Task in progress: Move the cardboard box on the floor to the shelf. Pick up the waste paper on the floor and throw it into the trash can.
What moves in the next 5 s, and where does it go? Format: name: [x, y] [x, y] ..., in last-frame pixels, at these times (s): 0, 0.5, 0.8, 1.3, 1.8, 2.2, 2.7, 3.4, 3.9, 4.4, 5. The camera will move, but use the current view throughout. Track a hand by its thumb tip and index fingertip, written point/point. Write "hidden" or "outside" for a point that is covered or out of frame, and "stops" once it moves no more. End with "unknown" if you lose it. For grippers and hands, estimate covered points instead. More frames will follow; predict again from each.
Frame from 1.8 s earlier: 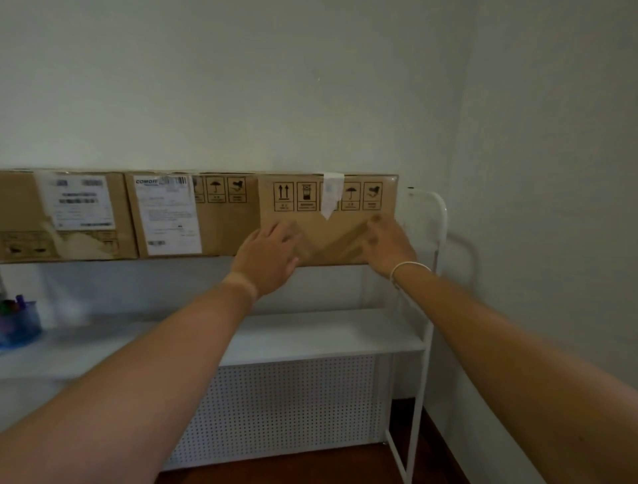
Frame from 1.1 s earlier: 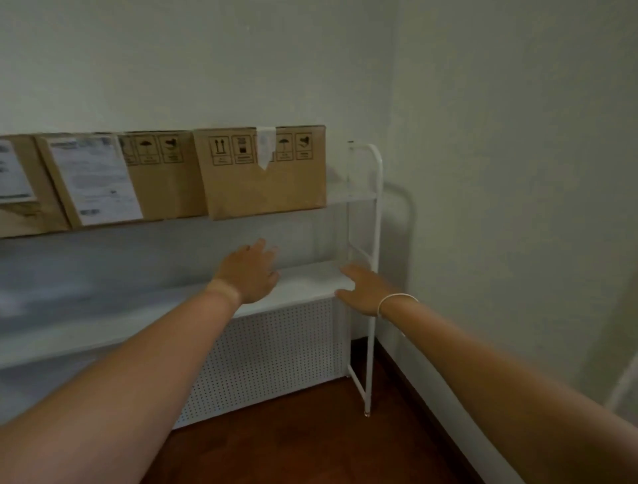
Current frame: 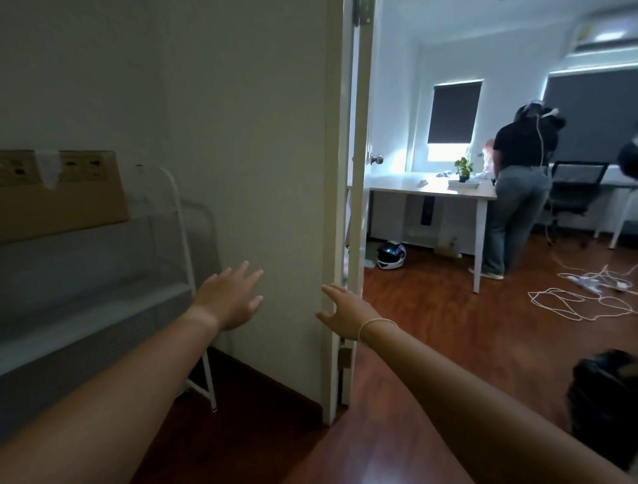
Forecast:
cardboard box with white tape strip: [58, 195] [58, 195] [58, 195] [58, 195] [43, 191] [42, 189] [50, 203] hidden hidden hidden hidden
left hand: [262, 294]/[261, 265] [213, 302]/[214, 269] [101, 282]/[105, 252] [33, 264]/[33, 232] [13, 256]/[8, 224] [6, 270]/outside [52, 377]/[38, 345] outside outside outside outside
right hand: [315, 312]/[322, 281] [272, 320]/[284, 285] [188, 305]/[201, 272] [115, 275]/[126, 245] [85, 246]/[93, 216] [81, 247]/[92, 222] [122, 360]/[126, 330] outside outside outside outside

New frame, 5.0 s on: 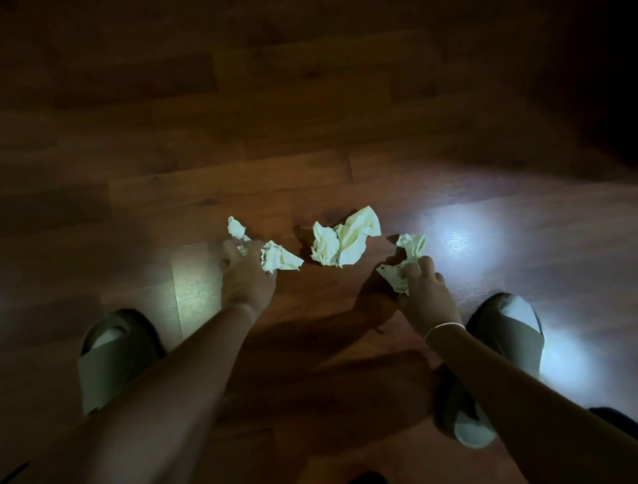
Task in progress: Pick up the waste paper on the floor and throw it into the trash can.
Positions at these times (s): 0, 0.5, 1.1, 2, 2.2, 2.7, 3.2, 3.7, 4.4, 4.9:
bunch of small crumpled paper scraps: [269, 255] [152, 148] hidden hidden hidden outside hidden hidden hidden hidden
bunch of crumpled paper pieces: [405, 263] [419, 218] hidden hidden hidden hidden hidden hidden hidden hidden
small crumpled paper wad: [325, 245] [325, 245] [325, 245] [325, 245] [325, 245] [325, 245] [325, 245] [325, 245] [326, 243] [212, 93]
long crumpled paper wad: [357, 234] [357, 234] [357, 234] [357, 234] [357, 234] [357, 234] [357, 234] [357, 234] [358, 243] [342, 200]
left hand: [272, 264]/[261, 241] [191, 178]/[183, 144] unknown
right hand: [405, 287]/[404, 269] [415, 256]/[427, 225] unknown

